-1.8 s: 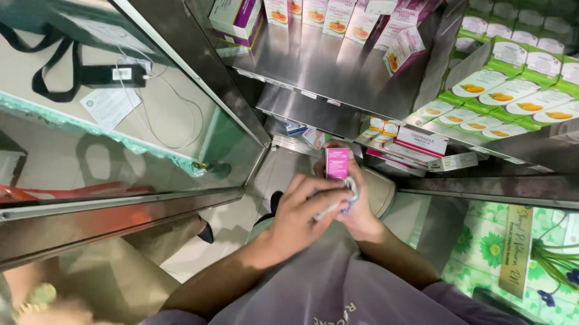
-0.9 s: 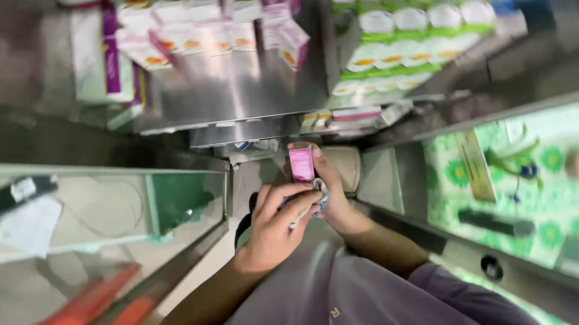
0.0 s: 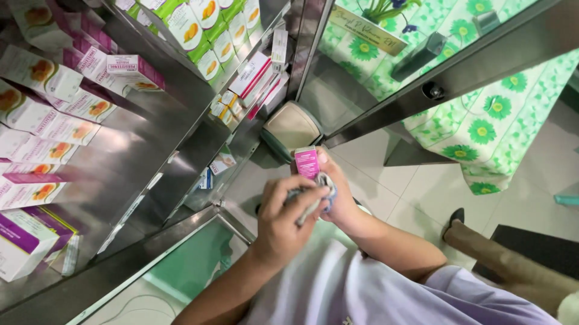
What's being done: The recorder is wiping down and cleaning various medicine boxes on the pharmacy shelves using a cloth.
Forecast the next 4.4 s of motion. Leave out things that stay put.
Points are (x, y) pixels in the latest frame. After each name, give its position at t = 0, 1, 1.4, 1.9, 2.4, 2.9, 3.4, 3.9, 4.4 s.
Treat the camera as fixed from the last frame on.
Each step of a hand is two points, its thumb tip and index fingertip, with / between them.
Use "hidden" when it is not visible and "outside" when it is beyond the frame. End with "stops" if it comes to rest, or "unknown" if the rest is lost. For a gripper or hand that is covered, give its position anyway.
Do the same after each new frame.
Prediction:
pink and white medicine box: (308, 166) (335, 128) (320, 95) (327, 88) (321, 94) (327, 97) (323, 107) (318, 117) (322, 130)
grey and blue cloth: (318, 195) (351, 150) (337, 113) (344, 106) (335, 113) (339, 115) (334, 125) (328, 135) (328, 149)
black smartphone: hidden hidden (494, 26) (494, 26) (494, 26) (500, 42) (506, 50) (502, 64) (497, 56)
left hand: (326, 200)/(328, 189) (355, 145)/(354, 142) (344, 112)/(341, 107) (351, 103)/(346, 99) (343, 112)/(339, 107) (347, 114)/(343, 106) (345, 123)/(340, 117) (339, 133)/(333, 127) (335, 148)/(330, 140)
right hand: (317, 157)/(303, 157) (450, 94)/(430, 114) (475, 55)/(484, 54) (449, 62)/(467, 57) (447, 60)/(461, 56) (476, 59)/(506, 56) (487, 66)/(526, 54) (483, 65)/(523, 56) (367, 150)/(349, 136)

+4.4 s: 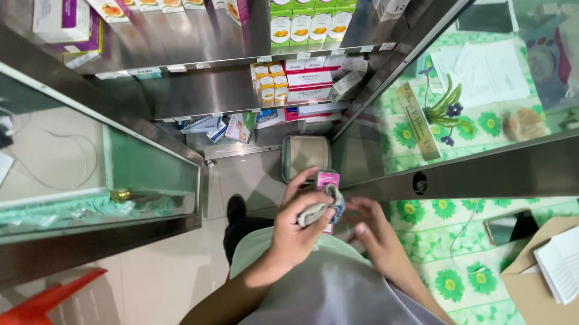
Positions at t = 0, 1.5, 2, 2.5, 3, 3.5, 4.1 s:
pink and white medicine box: (328, 188) (329, 207) (332, 180) (324, 173) (319, 188) (316, 201) (336, 179)
grey and blue cloth: (324, 207) (322, 189) (321, 218) (307, 209) (304, 188) (308, 186) (317, 209)
left hand: (330, 209)/(330, 200) (326, 198)/(320, 166) (329, 221)/(333, 205) (318, 208)/(319, 191) (317, 188)/(316, 168) (318, 191)/(320, 179) (326, 208)/(341, 205)
right hand: (359, 225)/(353, 202) (354, 200)/(330, 164) (361, 192)/(338, 156) (348, 183)/(325, 152) (343, 187)/(321, 153) (343, 197)/(318, 155) (364, 195)/(341, 155)

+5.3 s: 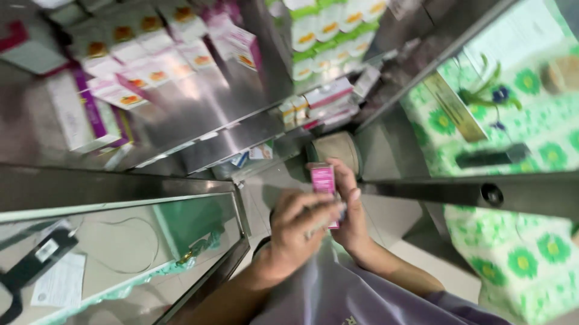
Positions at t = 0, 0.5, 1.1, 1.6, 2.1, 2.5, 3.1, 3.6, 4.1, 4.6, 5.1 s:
pink and white medicine box: (324, 188) (284, 254) (268, 264) (218, 139) outside outside outside outside hidden hidden hidden
grey and blue cloth: (324, 219) (256, 260) (250, 285) (113, 190) outside outside outside outside (40, 54) (156, 131) (167, 128)
pink and white medicine box: (242, 48) (242, 48) (242, 48) (242, 48) (242, 48) (242, 48) (242, 48) (242, 48) (242, 48) (242, 48) (217, 84)
pink and white medicine box: (118, 92) (118, 92) (118, 92) (118, 92) (118, 92) (118, 92) (118, 92) (118, 92) (118, 92) (118, 92) (129, 104)
left hand: (332, 211)/(340, 205) (268, 250)/(266, 246) (260, 287)/(265, 274) (114, 191)/(121, 192) outside outside outside outside (48, 42)/(17, 25) (157, 123)/(108, 109) (166, 109)/(131, 101)
right hand: (360, 194)/(328, 164) (270, 247)/(243, 219) (279, 249)/(245, 250) (235, 150)/(224, 105) outside outside outside outside (196, 49)/(208, 31) (208, 104)/(247, 65) (208, 95)/(231, 70)

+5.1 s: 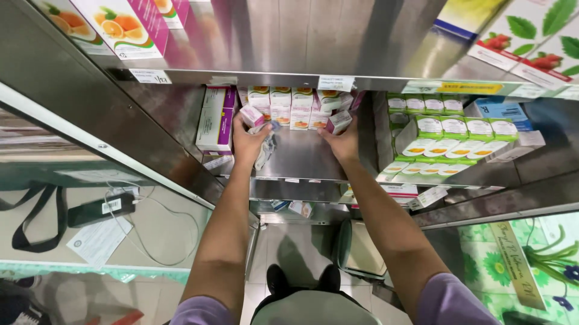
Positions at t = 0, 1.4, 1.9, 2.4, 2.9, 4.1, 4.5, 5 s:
grey and blue cloth: (266, 144) (273, 164) (294, 229) (288, 260) (250, 296) outside outside outside
pink and white medicine box: (339, 122) (307, 120) (295, 208) (281, 258) (240, 310) outside outside outside
pink and white medicine box: (252, 116) (260, 124) (273, 180) stops
left hand: (273, 128)/(247, 112) (273, 140)/(236, 122) (291, 208)/(290, 202) (293, 249)/(288, 240) (251, 280)/(251, 270) outside outside outside
right hand: (313, 128)/(341, 112) (313, 140)/(335, 132) (316, 234)/(308, 186) (317, 243)/(284, 226) (274, 268)/(260, 268) outside outside outside

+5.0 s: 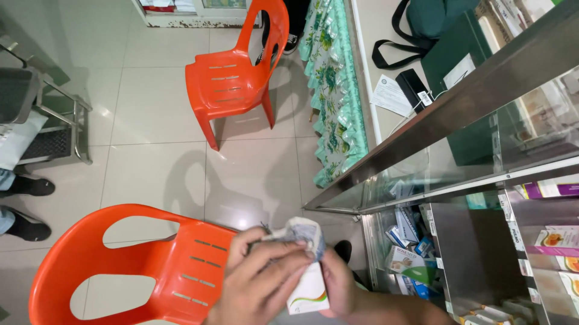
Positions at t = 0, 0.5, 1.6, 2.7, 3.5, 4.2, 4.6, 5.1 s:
grey and blue cloth: (299, 237) (293, 241) (298, 264) (294, 250) (304, 256) (309, 271) (308, 243) (287, 240)
pink and white medicine box: (307, 280) (301, 268) (305, 247) (304, 252) (304, 252) (320, 247) (311, 268) (312, 253)
left hand: (306, 266)/(309, 256) (295, 262)/(290, 224) (307, 279)/(311, 257) (294, 264)/(302, 251) (312, 267)/(328, 254) (312, 285)/(321, 279) (311, 263)/(320, 251) (292, 255)/(303, 240)
right hand: (329, 223)/(293, 219) (310, 237)/(283, 228) (325, 221)/(294, 214) (321, 225)/(292, 219) (320, 226)/(289, 220) (340, 220)/(306, 210) (322, 245)/(302, 233) (332, 230)/(302, 214)

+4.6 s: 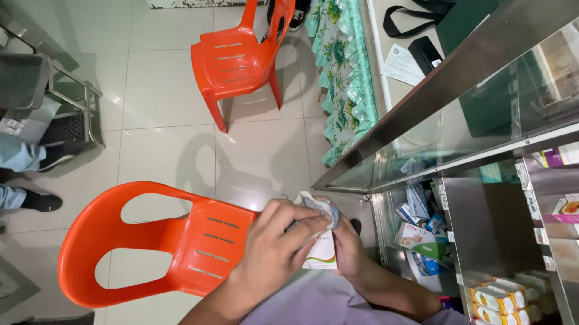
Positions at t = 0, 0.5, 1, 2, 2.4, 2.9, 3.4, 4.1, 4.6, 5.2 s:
grey and blue cloth: (317, 211) (295, 211) (314, 236) (311, 204) (295, 213) (297, 211) (306, 222) (313, 201) (331, 215) (354, 209)
pink and white medicine box: (319, 239) (320, 225) (326, 219) (318, 229) (316, 227) (317, 221) (323, 221) (324, 225) (331, 214) (334, 209)
left hand: (319, 231)/(328, 220) (300, 225)/(312, 210) (320, 251)/(333, 240) (323, 224)/(331, 211) (299, 230)/(307, 216) (301, 229)/(312, 217) (316, 236)/(319, 225) (322, 220)/(321, 202) (347, 225)/(342, 208) (347, 253)/(362, 213)
right hand: (330, 217)/(309, 206) (340, 202)/(309, 187) (349, 193)/(314, 183) (328, 205)/(298, 197) (335, 201)/(300, 192) (338, 194)/(301, 186) (344, 194)/(308, 186) (336, 196)/(305, 191) (342, 184)/(307, 185) (349, 187)/(318, 186)

